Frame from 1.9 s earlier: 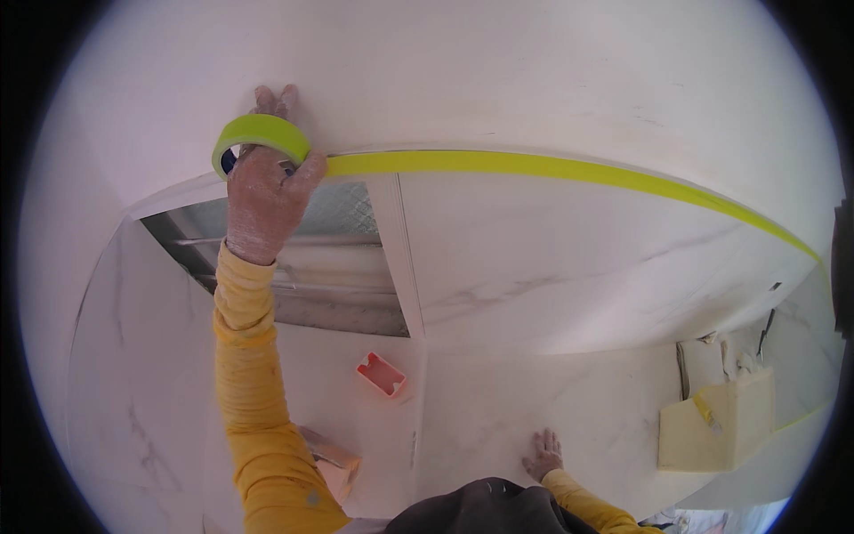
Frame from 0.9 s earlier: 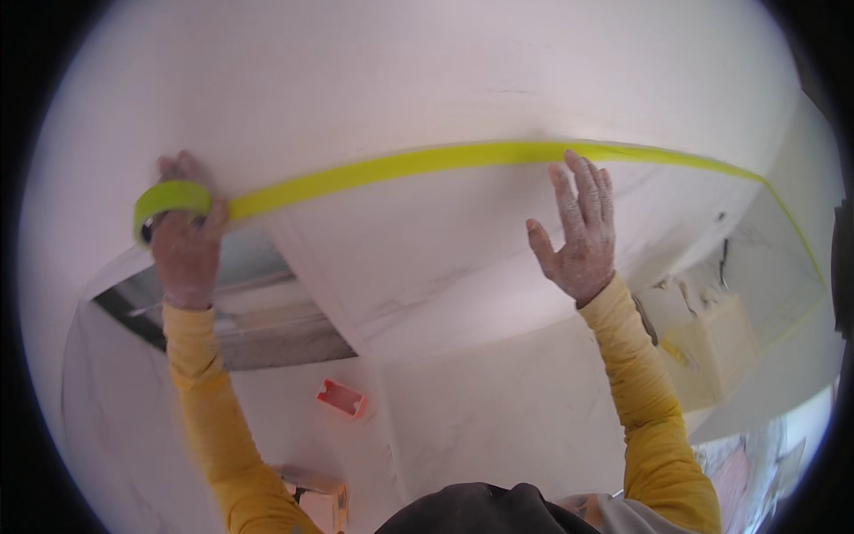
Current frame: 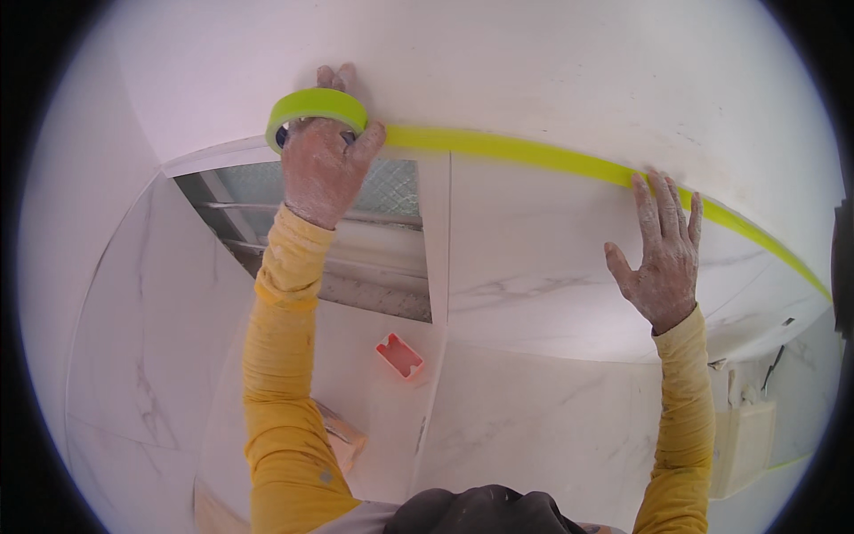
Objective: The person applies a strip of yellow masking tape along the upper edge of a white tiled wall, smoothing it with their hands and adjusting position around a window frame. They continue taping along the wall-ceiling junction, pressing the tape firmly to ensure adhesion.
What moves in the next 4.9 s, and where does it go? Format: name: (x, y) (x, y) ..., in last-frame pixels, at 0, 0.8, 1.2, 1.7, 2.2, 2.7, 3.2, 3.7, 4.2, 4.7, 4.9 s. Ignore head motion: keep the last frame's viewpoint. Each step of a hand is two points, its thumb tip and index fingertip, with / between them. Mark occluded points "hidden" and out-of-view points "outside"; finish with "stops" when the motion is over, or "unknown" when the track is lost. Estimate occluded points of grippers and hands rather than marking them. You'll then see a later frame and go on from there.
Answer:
roll of yellow-green masking tape: (316, 120) (323, 112) (324, 111) (329, 108) (338, 101) (321, 115) (216, 130) (187, 156) (151, 160) (150, 124) (163, 111)
left hand: (375, 126)/(342, 78) (376, 117)/(359, 57) (376, 124)/(359, 58) (382, 127)/(363, 58) (385, 112)/(363, 68) (239, 121)/(282, 103) (185, 98)/(216, 115) (177, 128)/(173, 145) (145, 136)/(151, 152) (153, 126)/(151, 124) (118, 159)/(125, 149)
right hand: (621, 245)/(638, 176) (620, 244)/(631, 185) (593, 247)/(597, 183) (489, 219)/(480, 157) (451, 217)/(443, 149) (428, 206)/(424, 145) (465, 206)/(455, 153) (478, 208)/(456, 158) (492, 213)/(471, 169) (498, 222)/(485, 181) (468, 211)/(455, 172)

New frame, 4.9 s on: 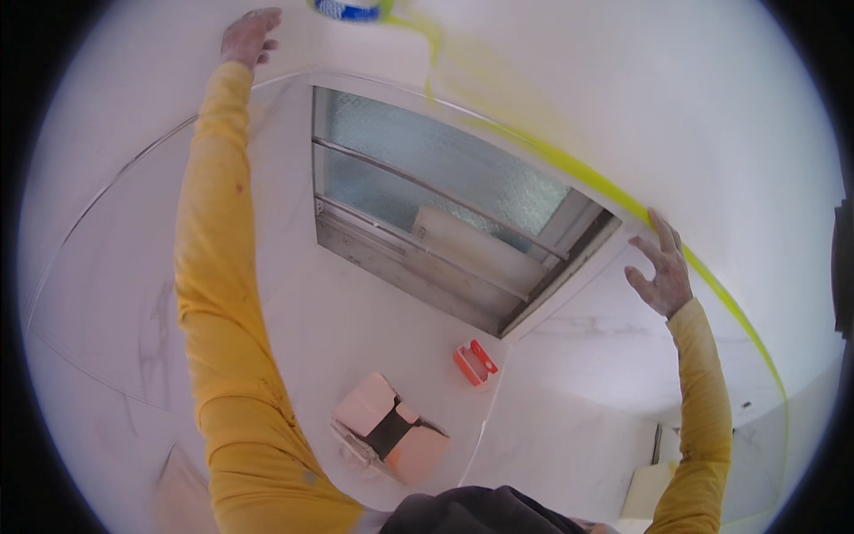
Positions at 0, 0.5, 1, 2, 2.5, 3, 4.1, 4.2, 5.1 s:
roll of yellow-green masking tape: (351, 8) (455, 296) (462, 301) (243, 167) (270, 60) (253, 83) (317, 29) (319, 28) (316, 45)
left hand: (266, 17)/(273, 16) (477, 306)/(459, 283) (450, 293)/(440, 293) (280, 158)/(260, 155) (286, 63)/(273, 62) (292, 19)/(257, 50) outside/(325, 5) (339, 4)/(331, 6) (333, 70)/(321, 49)
right hand: (634, 271)/(637, 243) (636, 264)/(638, 238) (631, 256)/(629, 230) (632, 275)/(633, 248) (637, 276)/(639, 251) (562, 232)/(565, 190) (322, 23)/(334, 6) (329, 27)/(343, 3) (626, 220)/(638, 177)

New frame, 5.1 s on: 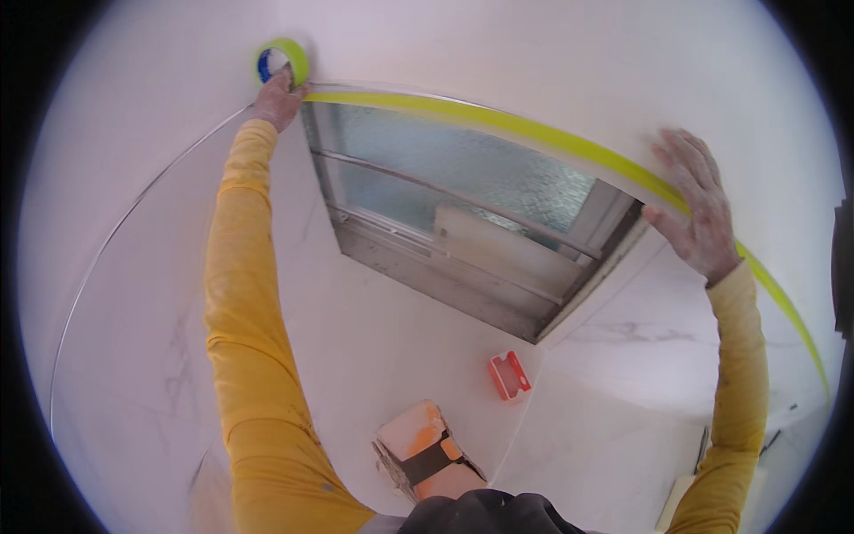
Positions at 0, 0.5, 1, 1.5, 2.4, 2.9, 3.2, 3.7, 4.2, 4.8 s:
roll of yellow-green masking tape: (282, 64) (277, 60) (279, 57) (282, 56) (282, 57) (288, 55) (283, 56) (266, 50) (229, 26) (229, 27)
left hand: (304, 85)/(290, 66) (309, 68)/(290, 55) (310, 67)/(292, 53) (312, 68)/(296, 52) (311, 70)/(295, 51) (318, 68)/(298, 52) (310, 56)/(300, 49) (294, 31)/(276, 37) (262, 35)/(248, 25) (276, 46)/(268, 28)
right hand: (646, 203)/(654, 145) (640, 199)/(649, 146) (640, 206)/(640, 155) (604, 203)/(596, 153) (518, 180)/(524, 130) (357, 134)/(363, 102) (349, 135)/(363, 103) (347, 133)/(363, 102) (352, 136)/(362, 106) (286, 55)/(294, 33)

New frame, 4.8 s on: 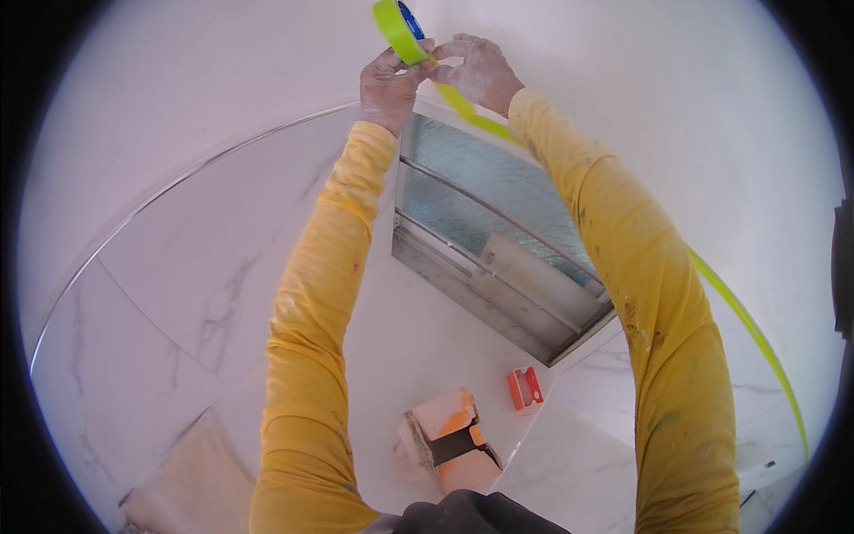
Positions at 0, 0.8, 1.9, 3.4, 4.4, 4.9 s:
roll of yellow-green masking tape: (400, 29) hidden (421, 146) (542, 446) (556, 475) (559, 474)
left hand: (436, 63)/(431, 45) (388, 19)/(363, 21) (451, 169)/(435, 161) (411, 88)/(400, 90) stops
right hand: (435, 72)/(440, 56) (422, 68)/(419, 27) (436, 97)/(446, 44) (538, 450)/(558, 409) (555, 480)/(582, 442) (558, 478)/(585, 443)

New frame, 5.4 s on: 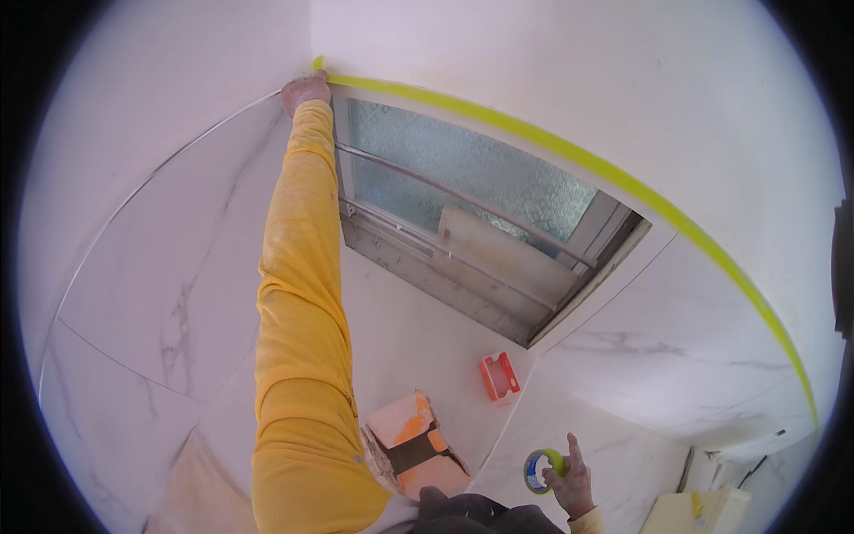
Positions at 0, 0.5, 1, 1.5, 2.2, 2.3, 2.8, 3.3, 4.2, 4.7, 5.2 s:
roll of yellow-green masking tape: (544, 470) (542, 467) (542, 468) (546, 470) (548, 478) (547, 480) (553, 494) (562, 505) (565, 501) (567, 516) outside
left hand: (321, 72)/(308, 83) (327, 71)/(308, 85) (329, 70)/(302, 76) (281, 59)/(273, 54) (304, 90)/(316, 70) (305, 94)/(317, 72) (373, 108)/(386, 77) (408, 68)/(377, 61) (331, 80)/(322, 75) (524, 119)/(467, 127) (670, 232)/(680, 218)
right hand: (545, 474)/(573, 435) (543, 470)/(569, 432) (542, 470)/(569, 431) (549, 474)/(575, 439) (551, 479)/(575, 445) (550, 482)/(574, 448) (559, 495)/(582, 463) (568, 508)/(592, 477) (570, 501)/(586, 477) (572, 518)/(586, 498) outside/(604, 532)

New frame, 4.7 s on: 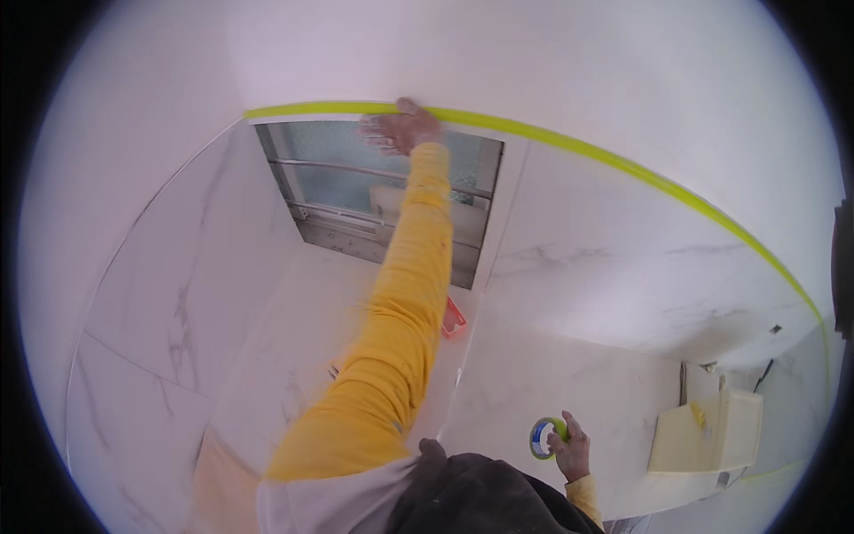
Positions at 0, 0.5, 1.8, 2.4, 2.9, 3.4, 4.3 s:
roll of yellow-green masking tape: (548, 438) (581, 474) (625, 468) (626, 468) (617, 470) (599, 496) outside
left hand: (402, 98)/(365, 117) (546, 147)/(554, 133) (700, 233)/(698, 191) (430, 96)/(404, 93) (604, 403)/(599, 384) (558, 528)/(546, 520) outside
right hand: (553, 438)/(564, 417) (585, 474)/(599, 455) (630, 469)/(639, 455) (626, 471)/(640, 454) (619, 476)/(628, 457) (602, 499)/(591, 479) outside

